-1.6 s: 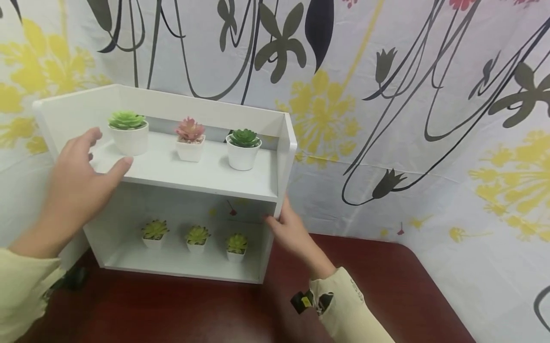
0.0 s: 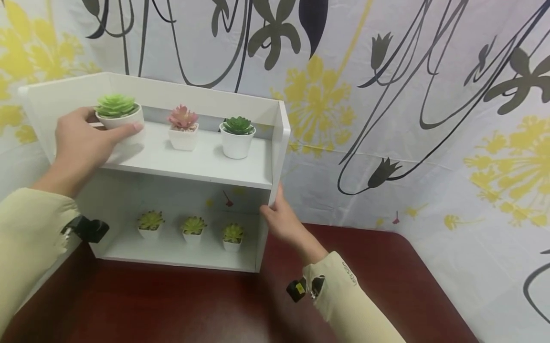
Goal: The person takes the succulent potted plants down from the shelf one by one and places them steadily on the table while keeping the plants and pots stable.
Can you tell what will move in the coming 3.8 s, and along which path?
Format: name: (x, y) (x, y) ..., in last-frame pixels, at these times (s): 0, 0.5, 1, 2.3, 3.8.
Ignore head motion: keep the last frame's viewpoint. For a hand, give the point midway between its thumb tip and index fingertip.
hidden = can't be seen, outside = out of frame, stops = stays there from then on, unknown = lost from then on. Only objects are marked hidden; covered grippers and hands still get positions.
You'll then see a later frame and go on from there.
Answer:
light green succulent in round white pot: (120, 118) (129, 150) (168, 199) (251, 265) (261, 281)
left hand: (124, 118) (138, 152) (174, 202) (260, 267) (254, 278)

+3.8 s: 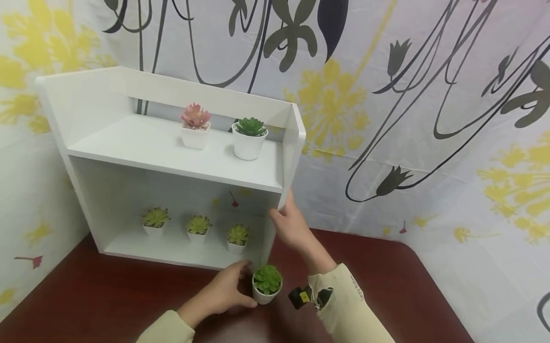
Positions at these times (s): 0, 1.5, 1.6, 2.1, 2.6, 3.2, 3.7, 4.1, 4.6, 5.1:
pink succulent in square white pot: (196, 127) (196, 127) (196, 127) (196, 127) (195, 127) (197, 127) (199, 128) (203, 131) (205, 141) (195, 163)
left hand: (259, 282) (202, 153) (200, 148) (188, 131) (194, 129) (205, 130) (208, 135) (211, 137) (216, 152) (213, 174)

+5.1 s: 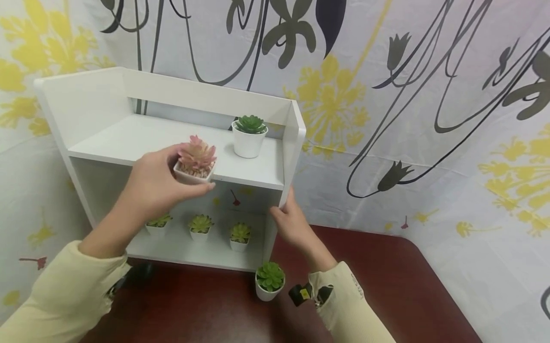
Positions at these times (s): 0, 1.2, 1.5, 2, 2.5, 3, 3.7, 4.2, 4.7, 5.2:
pink succulent in square white pot: (196, 162) (225, 259) (231, 265) (234, 270) (235, 274) stops
left hand: (214, 173) (239, 262) (244, 271) (245, 277) (247, 280) (247, 280) (245, 273) (237, 251) (247, 212) (254, 173)

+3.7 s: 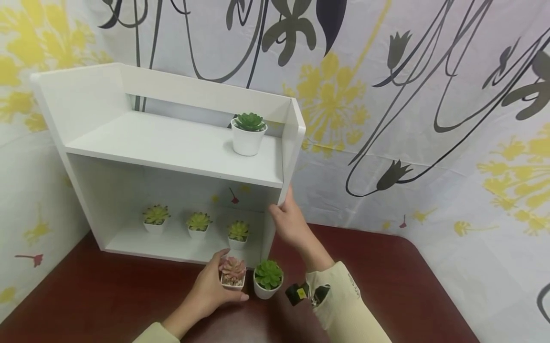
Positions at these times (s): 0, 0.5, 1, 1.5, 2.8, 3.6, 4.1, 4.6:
dark green succulent in round white pot: (248, 134) (248, 134) (248, 134) (248, 134) (249, 134) (249, 133) (244, 142) (209, 182)
left hand: (243, 271) (235, 249) (246, 210) (253, 171) (251, 128) (257, 136) (252, 145) (221, 183)

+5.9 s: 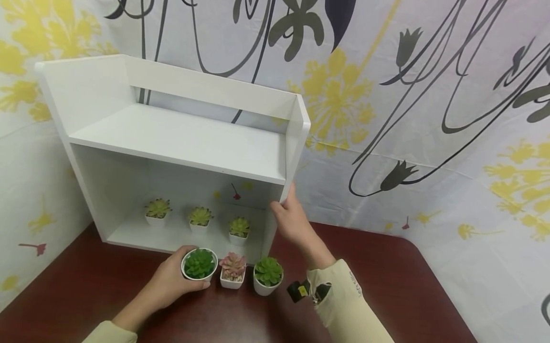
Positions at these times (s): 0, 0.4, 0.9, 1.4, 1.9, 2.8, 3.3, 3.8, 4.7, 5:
small yellow-green succulent in white pot: (157, 212) (157, 212) (157, 212) (157, 212) (157, 212) (157, 212) (157, 212) (153, 214) (149, 235) (153, 244)
left hand: (209, 267) (208, 268) (207, 266) (193, 261) (160, 230) (159, 216) (161, 214) (155, 217) (153, 235) (156, 242)

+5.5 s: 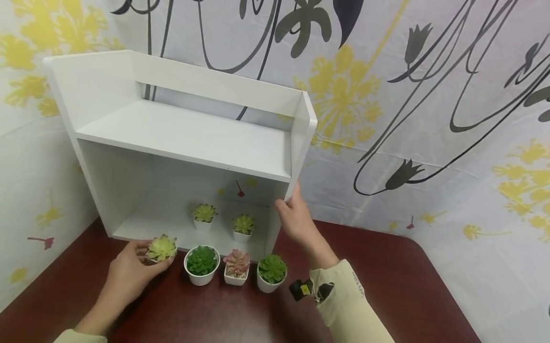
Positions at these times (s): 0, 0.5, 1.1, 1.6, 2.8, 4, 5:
small yellow-green succulent in white pot: (205, 216) (205, 216) (205, 216) (205, 216) (205, 213) (207, 212) (178, 248)
left hand: (166, 251) (164, 258) (166, 259) (167, 245) (206, 212) (212, 219) (188, 249)

